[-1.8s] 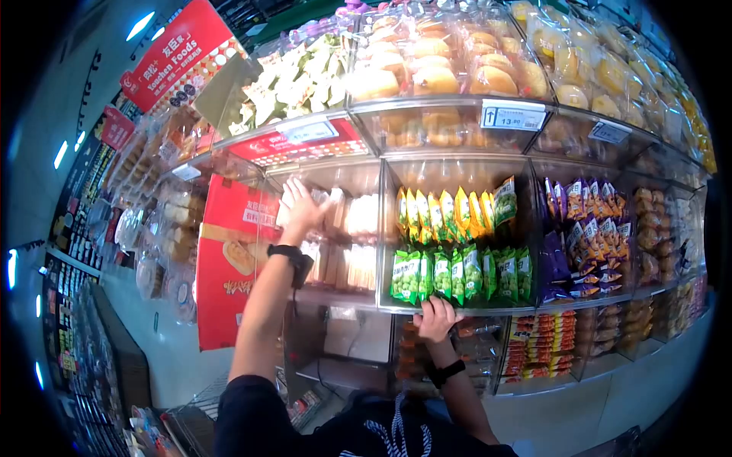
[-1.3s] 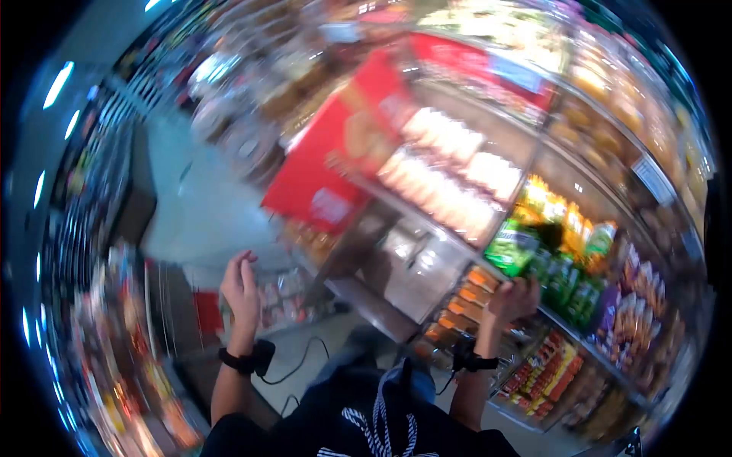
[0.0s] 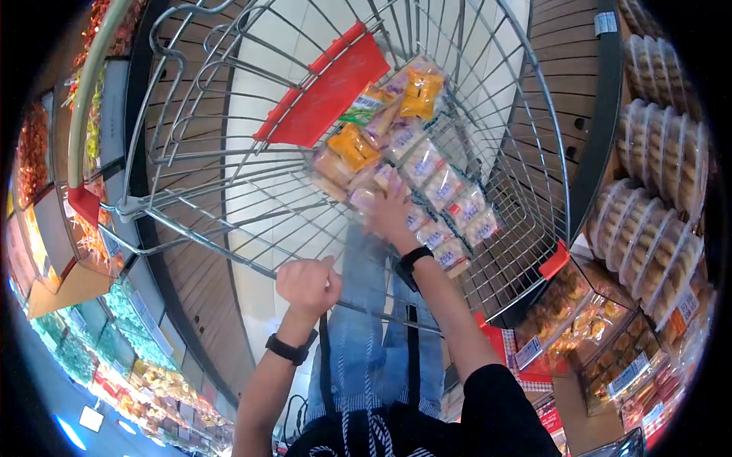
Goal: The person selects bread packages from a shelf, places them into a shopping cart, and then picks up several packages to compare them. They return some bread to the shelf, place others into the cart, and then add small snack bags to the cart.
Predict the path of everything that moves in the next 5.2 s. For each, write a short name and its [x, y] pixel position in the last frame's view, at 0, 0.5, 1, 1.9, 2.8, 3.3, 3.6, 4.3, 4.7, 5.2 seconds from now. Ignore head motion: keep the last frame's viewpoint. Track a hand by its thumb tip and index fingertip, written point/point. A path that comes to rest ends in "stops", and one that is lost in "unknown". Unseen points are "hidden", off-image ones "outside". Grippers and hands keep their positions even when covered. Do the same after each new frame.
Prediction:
wire shopping cart: [372, 154] [380, 159] [383, 164] [413, 163] stops
bunch of purple-trimmed bread packs: [375, 189] [376, 192] [382, 196] outside outside outside outside outside outside outside
left hand: [327, 267]/[331, 259] [327, 268]/[333, 261] [331, 267]/[337, 263] outside/[556, 450] outside outside outside outside outside outside
right hand: [368, 220]/[380, 190] [370, 219]/[381, 196] [373, 228]/[375, 209] outside outside outside outside outside outside outside

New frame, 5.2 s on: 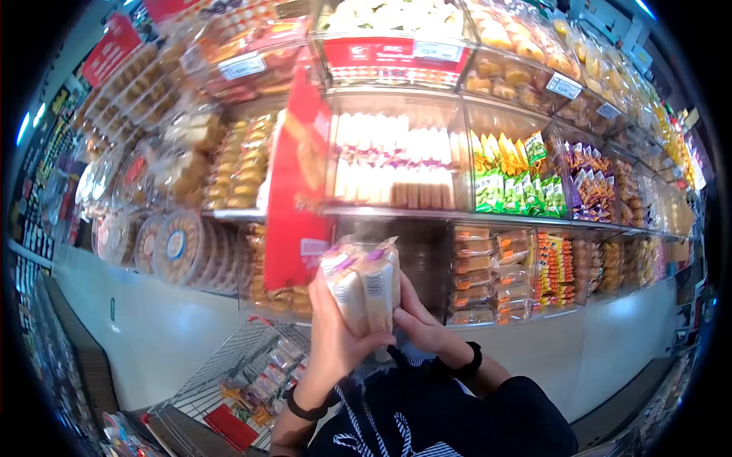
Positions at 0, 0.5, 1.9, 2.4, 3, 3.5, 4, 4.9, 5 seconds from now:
wire shopping cart: [249, 388] [249, 388] [249, 388] [249, 388] [247, 412] [255, 414] stops
bunch of purple-trimmed bread packs: [363, 286] [416, 211] [402, 138] [410, 130] stops
orange snack packet: [261, 416] [261, 416] [261, 416] [261, 416] [261, 416] [262, 415] [274, 393] stops
left hand: [391, 334]/[333, 263] [473, 203]/[434, 168] [439, 122]/[411, 125] [291, 368]/[288, 358] [256, 448]/[254, 448] stops
right hand: [394, 313]/[384, 263] [469, 208]/[458, 186] [474, 198]/[477, 187] [465, 205]/[478, 188] [226, 414]/[219, 411] [260, 420]/[248, 413] [264, 419]/[248, 410] [267, 416]/[255, 413] [268, 415]/[258, 409]

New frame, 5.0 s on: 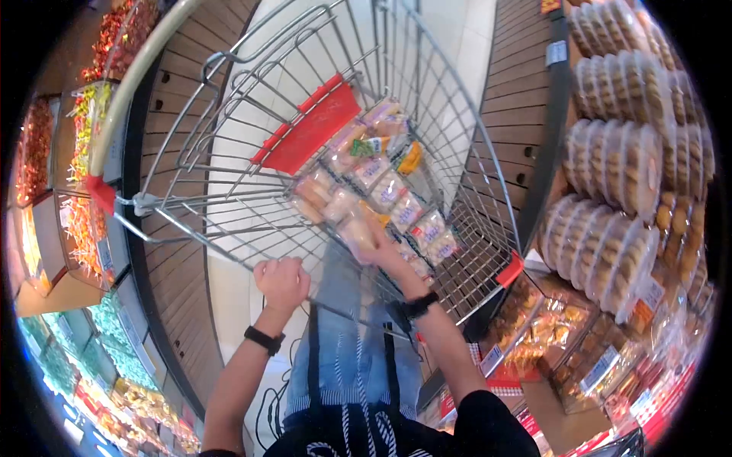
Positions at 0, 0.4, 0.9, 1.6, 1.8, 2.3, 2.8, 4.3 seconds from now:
wire shopping cart: [343, 183] outside stops
bunch of purple-trimmed bread packs: [360, 234] [471, 363] outside outside outside outside outside outside
left hand: [300, 267]/[299, 264] [397, 323]/[394, 302] outside/[509, 452] outside outside outside outside outside
right hand: [359, 250]/[362, 217] [474, 389]/[461, 357] outside/[499, 455] outside outside outside outside outside

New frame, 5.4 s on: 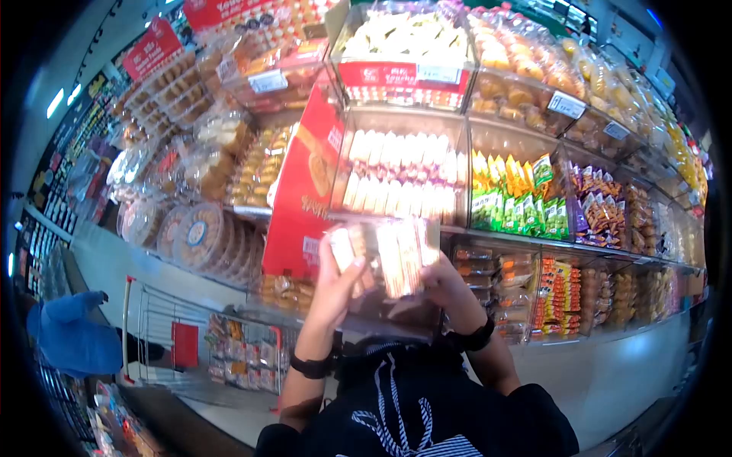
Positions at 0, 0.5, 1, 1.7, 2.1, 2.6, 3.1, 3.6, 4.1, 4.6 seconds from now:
bunch of purple-trimmed bread packs: [385, 256] [404, 241] [394, 240] [382, 249] [379, 252] [375, 269] [398, 271] [389, 246] [377, 176] [398, 165]
left hand: [361, 256]/[346, 230] [406, 266]/[383, 218] [378, 255]/[363, 213] [382, 261]/[360, 219] [379, 266]/[354, 230] [382, 290]/[381, 250] [383, 288]/[348, 235] [394, 254]/[387, 230] [384, 183]/[359, 155] [393, 185]/[411, 166]
right hand: [418, 274]/[396, 241] [422, 257]/[429, 218] [452, 240]/[452, 214] [402, 267]/[404, 233] [387, 281]/[404, 240] [419, 259]/[407, 237] [402, 268]/[416, 231] [427, 239]/[433, 216] [472, 204]/[484, 195] [474, 205]/[481, 200]

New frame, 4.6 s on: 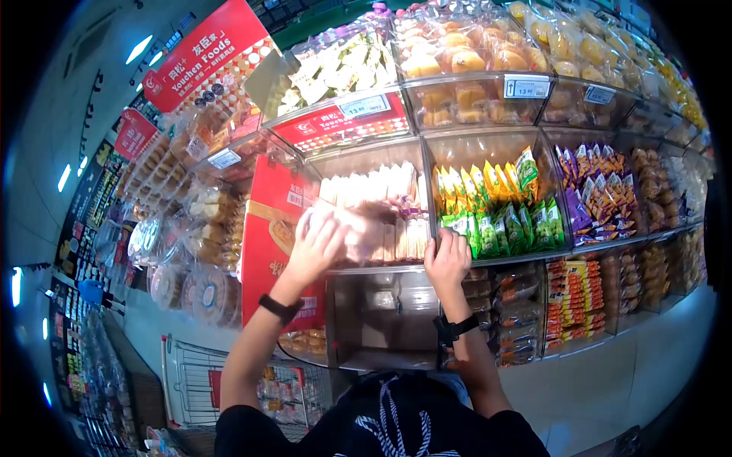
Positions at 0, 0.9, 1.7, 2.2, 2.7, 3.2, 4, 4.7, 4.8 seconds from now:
wire shopping cart: [223, 386] [223, 386] [223, 386] [223, 386] [223, 386] [223, 386] [227, 411] [235, 400] [235, 400]
bunch of purple-trimmed bread packs: [334, 224] [345, 296] [339, 231] [336, 235] [340, 240] hidden hidden hidden hidden
green snack packet: hidden hidden hidden hidden hidden hidden [220, 400] [250, 398] [259, 409]
left hand: [337, 243]/[343, 225] [333, 319]/[319, 285] [350, 230]/[326, 221] [352, 229]/[322, 213] [353, 234]/[317, 211] [290, 422]/[277, 415] [268, 438]/[274, 440] [279, 440]/[283, 442] [279, 440]/[283, 442]
right hand: [434, 240]/[442, 232] [341, 325]/[351, 268] [455, 345]/[476, 313] [468, 352]/[484, 326] [467, 354]/[472, 334] [312, 380]/[306, 369] [245, 406]/[241, 402] [256, 393]/[249, 387] [250, 389]/[247, 381]

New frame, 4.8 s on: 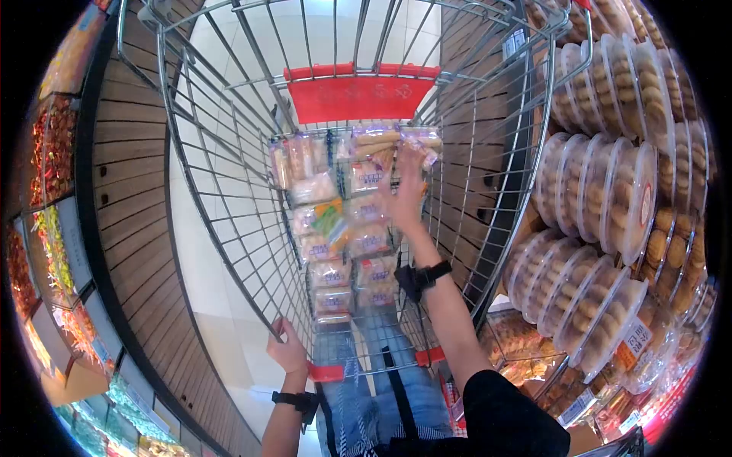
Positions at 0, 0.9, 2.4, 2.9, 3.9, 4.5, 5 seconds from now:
wire shopping cart: [355, 183] [354, 182] [348, 184] [342, 194] [362, 195] stops
bunch of clear-wrapped bread packs: [416, 149] [409, 147] [403, 155] [410, 163] outside outside outside
green snack packet: [331, 219] [408, 206] [408, 206] [408, 206] [408, 206] hidden hidden
left hand: [285, 322]/[281, 320] [285, 323]/[282, 321] [283, 322]/[279, 320] [280, 323]/[277, 321] outside outside outside
right hand: [380, 183]/[397, 166] [397, 165]/[417, 150] [415, 191]/[398, 158] [404, 186]/[401, 174] outside outside outside

